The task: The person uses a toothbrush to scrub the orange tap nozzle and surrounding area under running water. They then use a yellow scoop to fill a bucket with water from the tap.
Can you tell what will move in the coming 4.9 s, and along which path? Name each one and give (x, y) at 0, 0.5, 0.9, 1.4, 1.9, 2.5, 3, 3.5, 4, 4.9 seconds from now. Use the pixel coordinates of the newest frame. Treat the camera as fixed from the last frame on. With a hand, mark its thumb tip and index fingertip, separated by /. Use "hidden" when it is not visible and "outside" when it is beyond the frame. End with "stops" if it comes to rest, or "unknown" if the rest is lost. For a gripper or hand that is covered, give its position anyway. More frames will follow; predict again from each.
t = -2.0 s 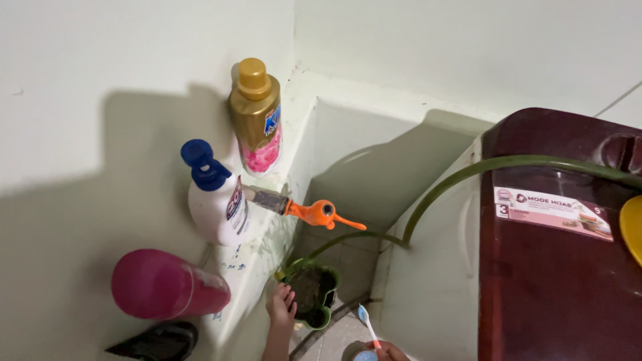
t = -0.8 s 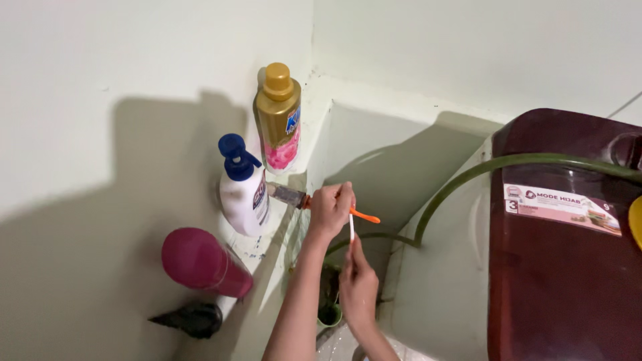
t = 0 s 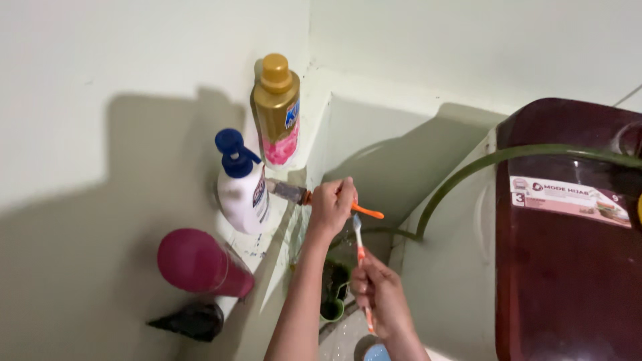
white and orange toothbrush: (363, 266) (352, 223) (353, 226) (357, 244) (354, 226) (353, 237) (359, 231) (325, 265) (353, 234) (367, 236)
left hand: (350, 178)/(353, 200) (349, 177)/(353, 199) (349, 177)/(354, 198) (349, 179)/(354, 200) (348, 177)/(355, 201) (345, 179)/(354, 194) (345, 180)/(354, 195) (342, 181)/(350, 194) (343, 181)/(350, 195) (336, 216)/(326, 191)
right hand: (367, 261)/(359, 248) (352, 247)/(357, 227) (353, 246)/(359, 226) (355, 253)/(362, 233) (353, 250)/(359, 228) (350, 251)/(358, 231) (355, 252)/(363, 232) (329, 272)/(334, 255) (352, 253)/(358, 229) (366, 246)/(370, 219)

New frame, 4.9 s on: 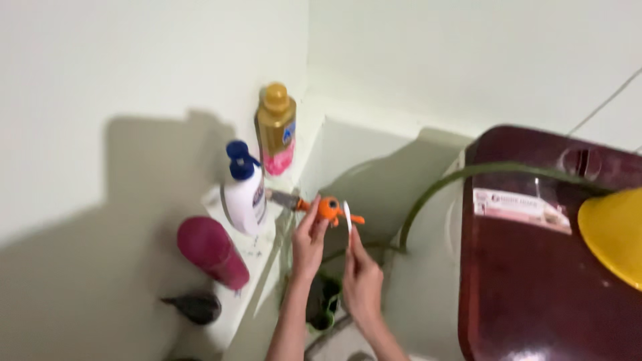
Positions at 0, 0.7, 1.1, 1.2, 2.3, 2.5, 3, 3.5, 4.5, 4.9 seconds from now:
white and orange toothbrush: (350, 233) (349, 228) (331, 223) (330, 223) (312, 235) (311, 219) (309, 216) (302, 217) (310, 217) (317, 220)
left hand: (325, 218)/(318, 197) (324, 219)/(318, 200) (322, 222)/(319, 201) (321, 223)/(318, 204) (289, 242)/(297, 203) (289, 239)/(294, 203) (290, 235)/(295, 203) (286, 234)/(297, 203) (288, 236)/(297, 204) (296, 232)/(296, 202)
right hand: (349, 241)/(353, 219) (352, 240)/(356, 218) (347, 254)/(337, 220) (346, 255)/(336, 219) (317, 261)/(315, 233) (312, 246)/(314, 217) (308, 241)/(311, 213) (304, 237)/(310, 211) (310, 252)/(315, 214) (331, 247)/(323, 217)

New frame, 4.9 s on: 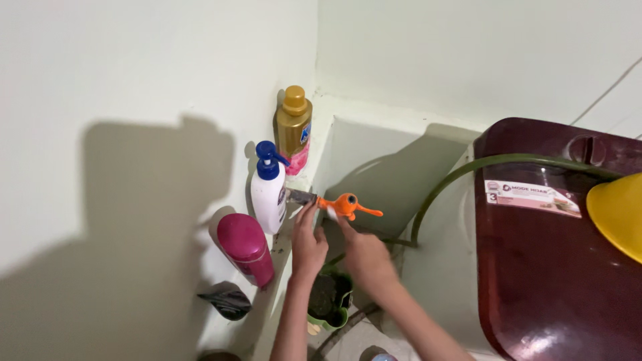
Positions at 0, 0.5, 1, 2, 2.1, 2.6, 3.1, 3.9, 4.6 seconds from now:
white and orange toothbrush: (336, 218) (398, 238) (359, 213) (358, 229) (357, 228) (356, 218) (355, 216) (355, 215) hidden
orange tap handle: (368, 211) (370, 197) (357, 187) stops
left hand: (316, 230)/(315, 201) (367, 200)/(352, 200) (348, 207)/(343, 195) stops
right hand: (352, 243)/(342, 215) (400, 253)/(400, 232) (357, 231)/(364, 205) (362, 244)/(360, 224) (364, 246)/(361, 225) (360, 219)/(351, 206) (358, 236)/(357, 216) (359, 244)/(358, 219) (359, 250)/(350, 224)

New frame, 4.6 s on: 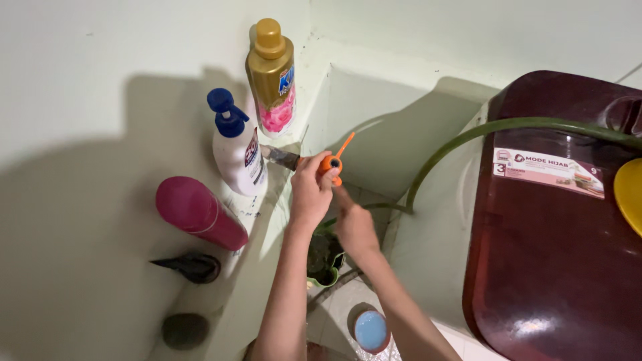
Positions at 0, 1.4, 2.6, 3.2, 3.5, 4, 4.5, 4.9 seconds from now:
white and orange toothbrush: hidden (341, 184) (340, 195) (338, 188) (337, 196) (336, 210) (345, 184) (342, 162)
left hand: (333, 168)/(329, 152) (334, 171)/(329, 156) (333, 173)/(329, 159) (333, 174)/(329, 160) (334, 175)/(329, 159) (333, 172)/(327, 156) (332, 174)/(328, 167) (331, 172)/(327, 161)
right hand: (343, 218)/(337, 189) (343, 207)/(345, 181) (340, 216)/(344, 192) (341, 209)/(343, 185) (347, 202)/(346, 183) (338, 196)/(336, 181) (349, 195)/(344, 177) (351, 189)/(347, 164)

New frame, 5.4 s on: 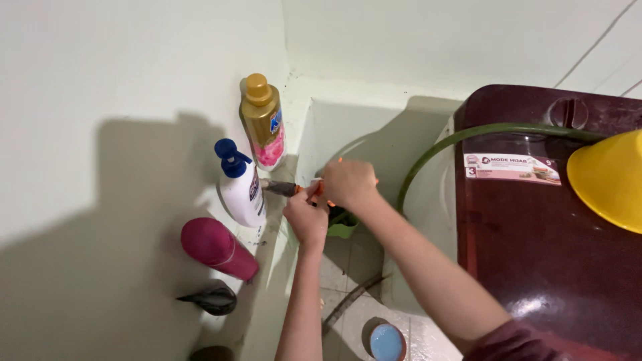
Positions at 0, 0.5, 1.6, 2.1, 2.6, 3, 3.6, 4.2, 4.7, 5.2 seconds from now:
white and orange toothbrush: (321, 179) (357, 169) (300, 187) (295, 195) (297, 189) (329, 227) (329, 210) (344, 206) (349, 202) (334, 191)
left hand: (320, 194)/(316, 180) (322, 203)/(313, 204) (290, 203)/(303, 194) (281, 205)/(298, 195) (277, 210)/(292, 199) (299, 199)/(299, 186) (299, 176)/(320, 180) (305, 177)/(319, 181) (319, 176)/(327, 177) (331, 177)/(329, 171)
right hand: (334, 192)/(341, 185) (326, 205)/(333, 196) (300, 224)/(306, 193) (291, 224)/(298, 191) (292, 229)/(302, 196) (339, 248)/(329, 223) (343, 222)/(335, 205) (348, 215)/(349, 204) (353, 206)/(354, 200) (337, 198)/(328, 200)

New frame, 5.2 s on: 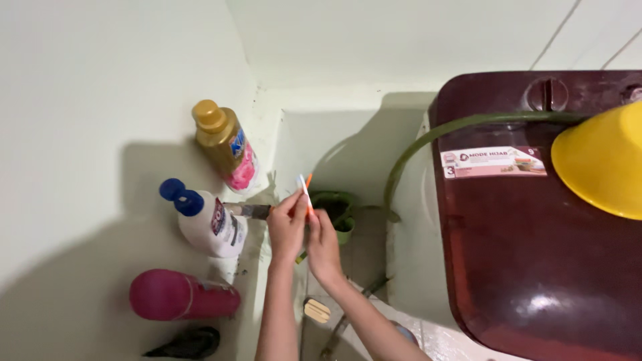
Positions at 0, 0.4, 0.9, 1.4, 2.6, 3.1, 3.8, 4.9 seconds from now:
white and orange toothbrush: (310, 209) (314, 213) (317, 202) (321, 235) (324, 218) stops
left hand: (303, 194)/(302, 187) (300, 195)/(301, 186) (302, 195)/(302, 186) (301, 194)/(303, 185) (303, 215)/(284, 207) (304, 216)/(287, 207) (297, 216)/(286, 202) (291, 215)/(283, 198)
right hand: (313, 216)/(305, 218) (318, 223)/(311, 226) (319, 213)/(312, 215) (324, 241)/(321, 243) (333, 230)/(325, 216) (323, 218)/(314, 208) (327, 226)/(321, 209) (328, 239)/(323, 217)

